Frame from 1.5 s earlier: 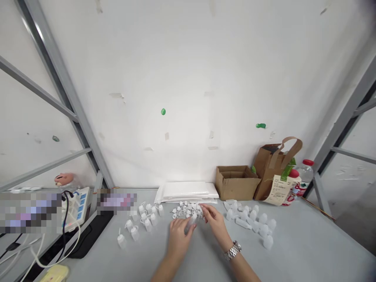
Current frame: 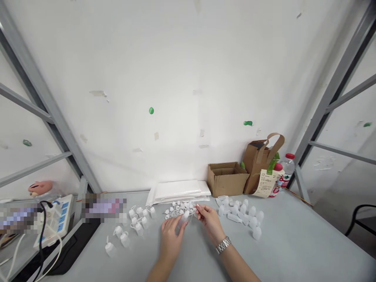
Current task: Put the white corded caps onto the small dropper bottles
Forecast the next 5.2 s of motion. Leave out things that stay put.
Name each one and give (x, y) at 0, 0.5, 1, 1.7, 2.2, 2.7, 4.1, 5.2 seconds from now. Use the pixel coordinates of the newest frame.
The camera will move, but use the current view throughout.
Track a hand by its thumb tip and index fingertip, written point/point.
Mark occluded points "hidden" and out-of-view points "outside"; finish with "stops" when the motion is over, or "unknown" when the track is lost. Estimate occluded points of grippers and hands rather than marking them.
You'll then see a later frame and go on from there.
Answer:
small translucent dropper bottle: (184, 220) (186, 223) (186, 223) (187, 223) (186, 224) (141, 256) hidden (109, 240)
white corded cap: (192, 211) (194, 215) (194, 215) (194, 216) (193, 218) (144, 244) hidden (105, 237)
left hand: (186, 222)/(183, 217) (189, 224)/(187, 219) (189, 225)/(187, 219) (188, 225)/(187, 220) (186, 225)/(187, 220) (144, 253)/(142, 243) unknown
right hand: (197, 205)/(195, 208) (196, 205)/(193, 213) (196, 206)/(193, 214) (194, 207)/(195, 217) (192, 210)/(194, 222) (196, 207)/(190, 216) (191, 211)/(185, 216) (191, 212)/(185, 216)

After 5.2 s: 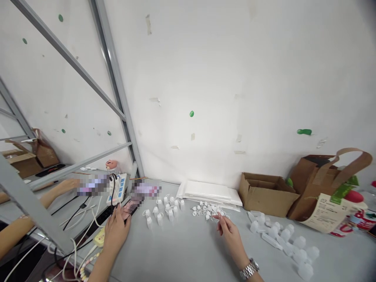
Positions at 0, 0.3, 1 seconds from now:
left hand: (128, 214)/(120, 204) (130, 213)/(126, 203) (132, 211)/(129, 202)

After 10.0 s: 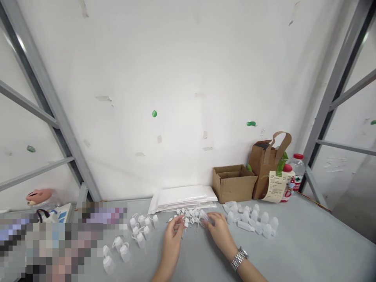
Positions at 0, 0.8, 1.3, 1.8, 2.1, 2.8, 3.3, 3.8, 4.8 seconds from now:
small translucent dropper bottle: (206, 218) (200, 223) (206, 218) (197, 225) (197, 226) (194, 232) (196, 234) (194, 234) (194, 243)
white nozzle cap: (182, 222) (187, 223) (182, 243) (191, 228) (190, 228) (190, 225) (190, 226) (191, 225) (191, 230)
left hand: (184, 220)/(184, 217) (186, 223)/(186, 215) (180, 246)/(182, 247) (194, 230)/(195, 225) (191, 226)/(193, 226) (186, 222)/(189, 221) (190, 227)/(193, 221) (189, 228)/(195, 225) (190, 229)/(192, 231)
right hand: (201, 219)/(202, 219) (199, 223)/(195, 226) (204, 219)/(200, 221) (198, 227)/(193, 230) (196, 228)/(191, 229) (190, 235)/(190, 238) (193, 238)/(191, 233) (191, 236)/(193, 249) (195, 243)/(188, 247)

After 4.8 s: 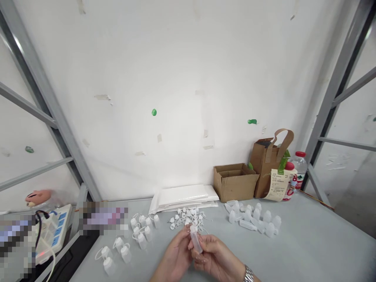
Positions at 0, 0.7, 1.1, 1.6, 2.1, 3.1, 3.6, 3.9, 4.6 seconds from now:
small translucent dropper bottle: (197, 242) (194, 234) (196, 233) (196, 232) (188, 230) (180, 220) (179, 221) (183, 223) (183, 223)
white nozzle cap: (193, 230) (192, 225) (192, 225) (193, 224) (186, 222) (182, 213) (177, 213) (179, 217) (182, 216)
left hand: (192, 228)/(194, 230) (190, 225)/(192, 223) (193, 228)/(197, 223) (190, 228)/(196, 221) (186, 221)/(188, 217) (183, 220)/(182, 212) (179, 218)/(183, 213) (186, 223)/(187, 215) (186, 221)/(171, 206)
right hand: (197, 242)/(190, 247) (194, 242)/(191, 242) (191, 240)/(195, 238) (192, 239)/(194, 239) (197, 229)/(194, 231) (202, 229)/(197, 230) (209, 230)/(201, 229) (205, 223)/(200, 221) (202, 231)/(197, 231)

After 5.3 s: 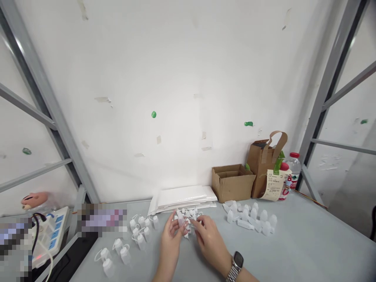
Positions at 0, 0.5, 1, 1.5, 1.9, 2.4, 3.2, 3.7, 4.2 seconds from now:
small translucent dropper bottle: (181, 221) (177, 221) (188, 227) (195, 232) (196, 234) (196, 239) stops
white nozzle cap: (179, 214) (176, 215) (189, 221) (197, 228) (198, 227) (199, 232) stops
white corded cap: hidden (189, 233) (204, 218) (203, 219) (198, 224) (201, 230) (199, 228) (200, 228) (204, 223)
left hand: (185, 222)/(178, 211) (181, 219)/(176, 209) (191, 231)/(194, 224) (197, 238)/(203, 235) (199, 241)/(206, 238) (192, 243)/(206, 240) (192, 242)/(204, 238) (194, 244)/(203, 241) (198, 239)/(200, 225)
right hand: (201, 231)/(189, 221) (190, 242)/(186, 241) (204, 214)/(203, 211) (204, 217)/(201, 212) (199, 225)/(197, 226) (200, 231)/(204, 235) (202, 228)/(202, 235) (200, 227)/(202, 241) (208, 212)/(208, 219)

